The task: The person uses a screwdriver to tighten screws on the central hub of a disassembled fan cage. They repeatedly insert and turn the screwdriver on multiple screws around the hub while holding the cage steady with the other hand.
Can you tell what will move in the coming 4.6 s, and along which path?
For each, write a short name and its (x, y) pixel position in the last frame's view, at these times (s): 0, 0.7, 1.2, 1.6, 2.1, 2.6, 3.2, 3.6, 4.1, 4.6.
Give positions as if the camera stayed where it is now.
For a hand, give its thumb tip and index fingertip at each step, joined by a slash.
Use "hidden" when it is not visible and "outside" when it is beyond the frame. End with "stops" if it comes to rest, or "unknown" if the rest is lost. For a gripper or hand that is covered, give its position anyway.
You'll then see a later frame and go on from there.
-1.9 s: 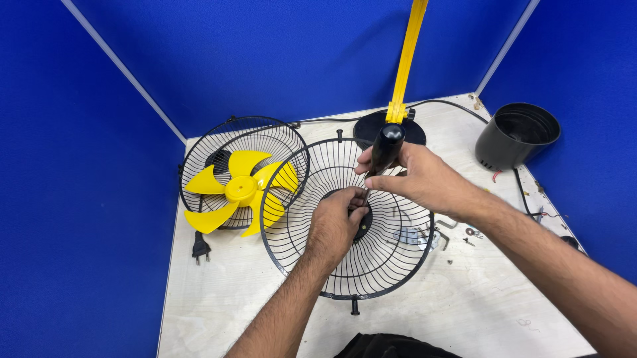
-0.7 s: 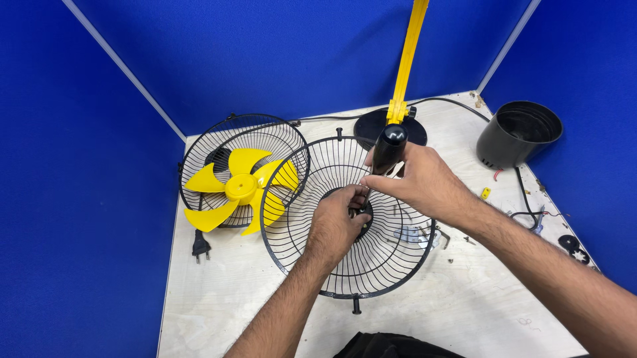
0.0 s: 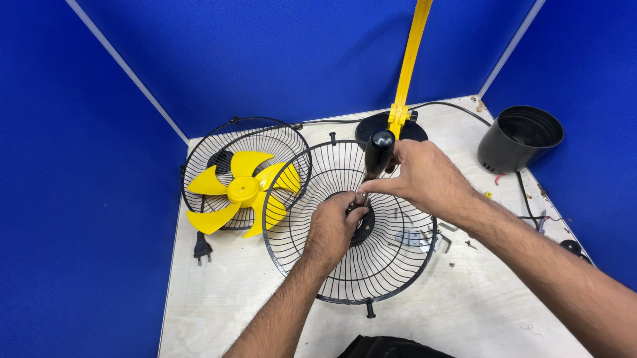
black-handled screwdriver: (375, 165) (388, 166) (385, 164) (370, 170) (370, 168) (376, 162) (379, 167) (384, 162) (388, 157) (527, 134)
left hand: (364, 210)/(362, 207) (358, 223)/(355, 201) (366, 217)/(357, 210) (366, 215)/(358, 209) (364, 214)/(357, 210) (362, 216)/(358, 209) (364, 223)/(359, 208) (365, 222)/(359, 208) (366, 221)/(359, 208) (364, 212)/(356, 209)
right hand: (363, 193)/(380, 177) (381, 191)/(397, 179) (373, 189)/(380, 176) (372, 191)/(371, 179) (371, 189)/(363, 175) (370, 185)/(362, 165) (375, 190)/(365, 172) (370, 186)/(391, 172) (376, 183)/(381, 170) (510, 135)/(502, 137)

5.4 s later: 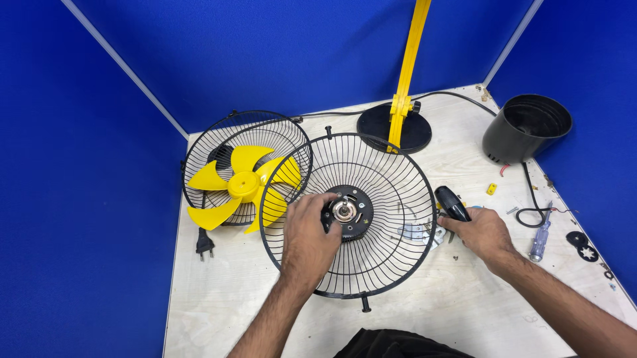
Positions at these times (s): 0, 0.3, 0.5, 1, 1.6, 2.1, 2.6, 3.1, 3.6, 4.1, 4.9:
black-handled screwdriver: (460, 214) (461, 214) (461, 214) (483, 218) (475, 221) (468, 224) (477, 231) (490, 225) (393, 214) (384, 211) (422, 213)
bent metal link: (450, 236) (449, 232) (450, 232) (455, 220) (448, 217) (445, 224) (450, 231) (456, 230) stops
left hand: (338, 224)/(331, 198) (335, 234)/(325, 206) (347, 242)/(331, 208) (348, 243)/(335, 210) (348, 243)/(335, 211) (347, 245)/(335, 212) (347, 245)/(334, 211) (346, 244)/(333, 211) (352, 241)/(340, 219) (350, 235)/(346, 228) (348, 235)/(340, 224)
right hand: (442, 224)/(457, 238) (442, 221)/(455, 235) (444, 222)/(458, 235) (464, 222)/(469, 232) (448, 212)/(457, 220) (442, 222)/(452, 227) (450, 228)/(461, 235) (460, 218)/(476, 225) (373, 232)/(383, 236) (365, 225)/(373, 234) (395, 218)/(400, 225)

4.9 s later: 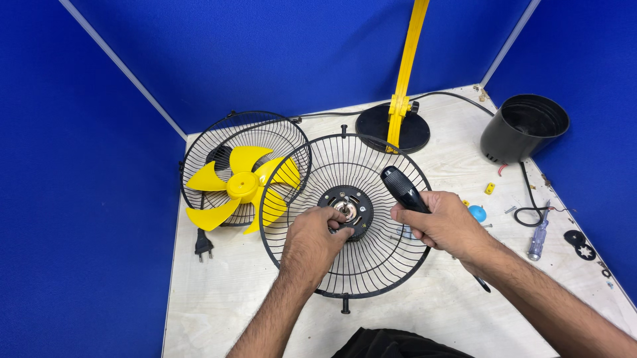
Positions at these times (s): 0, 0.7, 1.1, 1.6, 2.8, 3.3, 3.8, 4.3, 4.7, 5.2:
black-handled screwdriver: (422, 212) (423, 213) (418, 206) (415, 159) (388, 173) (397, 171) (403, 167) (407, 166) (442, 170) (445, 169)
right hand: (395, 217)/(400, 224) (396, 217)/(403, 228) (397, 199)/(405, 215) (414, 154)/(404, 149) (383, 176)/(378, 166) (395, 170)/(390, 162) (403, 165)/(397, 158) (407, 163)/(401, 157) (443, 164)/(435, 160) (444, 158)/(436, 164)

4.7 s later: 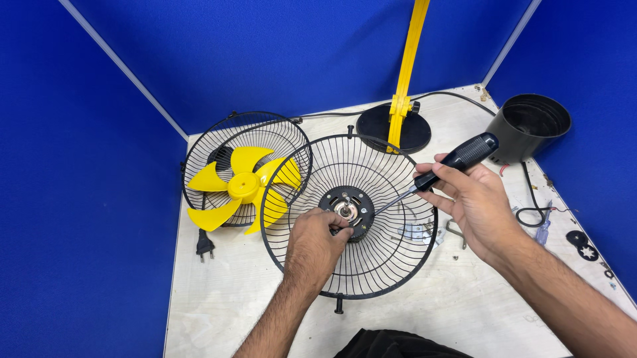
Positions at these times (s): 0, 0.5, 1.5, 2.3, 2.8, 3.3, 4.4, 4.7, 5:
black-handled screwdriver: (442, 171) (445, 170) (422, 158) (398, 173) (400, 173) (398, 175) (375, 178) (371, 183) (370, 187)
right hand: (443, 165)/(435, 161) (443, 159)/(436, 165) (423, 153)/(417, 149) (396, 174)/(390, 169) (397, 184)/(389, 166) (395, 187)/(389, 167) (371, 202)/(361, 181) (361, 212)/(367, 193) (367, 212)/(354, 195)

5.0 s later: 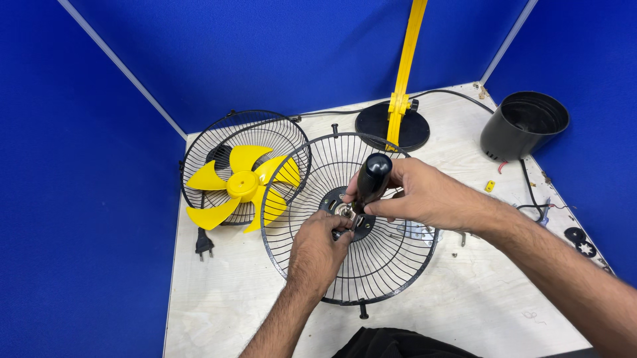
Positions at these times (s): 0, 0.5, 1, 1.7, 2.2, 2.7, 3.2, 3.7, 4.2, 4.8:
black-handled screwdriver: (370, 188) (372, 193) (379, 191) (377, 199) (388, 194) (385, 193) (388, 195) (387, 189) (377, 188) (385, 189)
left hand: (351, 238)/(347, 229) (356, 238)/(348, 230) (357, 239)/(349, 231) (357, 235)/(350, 229) (359, 234)/(351, 228) (361, 235)/(352, 230) (363, 236)/(356, 233) (367, 235)/(355, 231) (365, 232)/(358, 224) (367, 232)/(360, 226)
right hand: (368, 214)/(354, 196) (362, 223)/(350, 203) (360, 222)/(361, 205) (375, 222)/(358, 210) (378, 221)/(363, 198) (372, 222)/(361, 199) (364, 223)/(362, 199) (366, 214)/(376, 199) (367, 220)/(384, 203) (368, 218)/(387, 201)

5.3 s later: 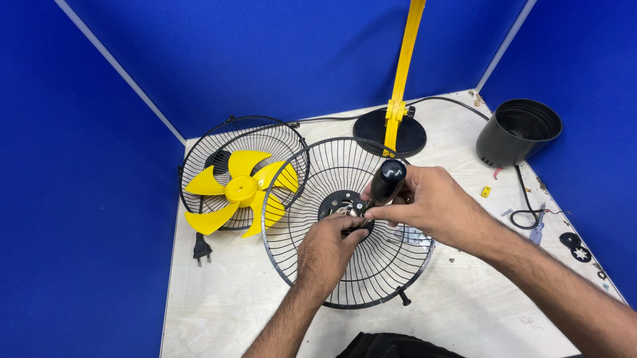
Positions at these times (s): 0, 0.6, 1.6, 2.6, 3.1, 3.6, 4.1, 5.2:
black-handled screwdriver: (383, 188) (375, 190) (382, 198) (381, 206) (380, 199) (368, 204) (426, 167) (434, 162)
left hand: (366, 235)/(362, 228) (365, 231)/(361, 231) (357, 245)/(352, 214) (356, 237)/(348, 213) (357, 239)/(348, 211) (357, 238)/(349, 210) (366, 228)/(352, 205) (369, 218)/(360, 214)
right hand: (369, 216)/(371, 202) (369, 217)/(380, 202) (367, 228)/(369, 209) (365, 236)/(370, 221) (361, 227)/(353, 213) (358, 230)/(359, 214) (409, 184)/(405, 173) (417, 183)/(413, 172)

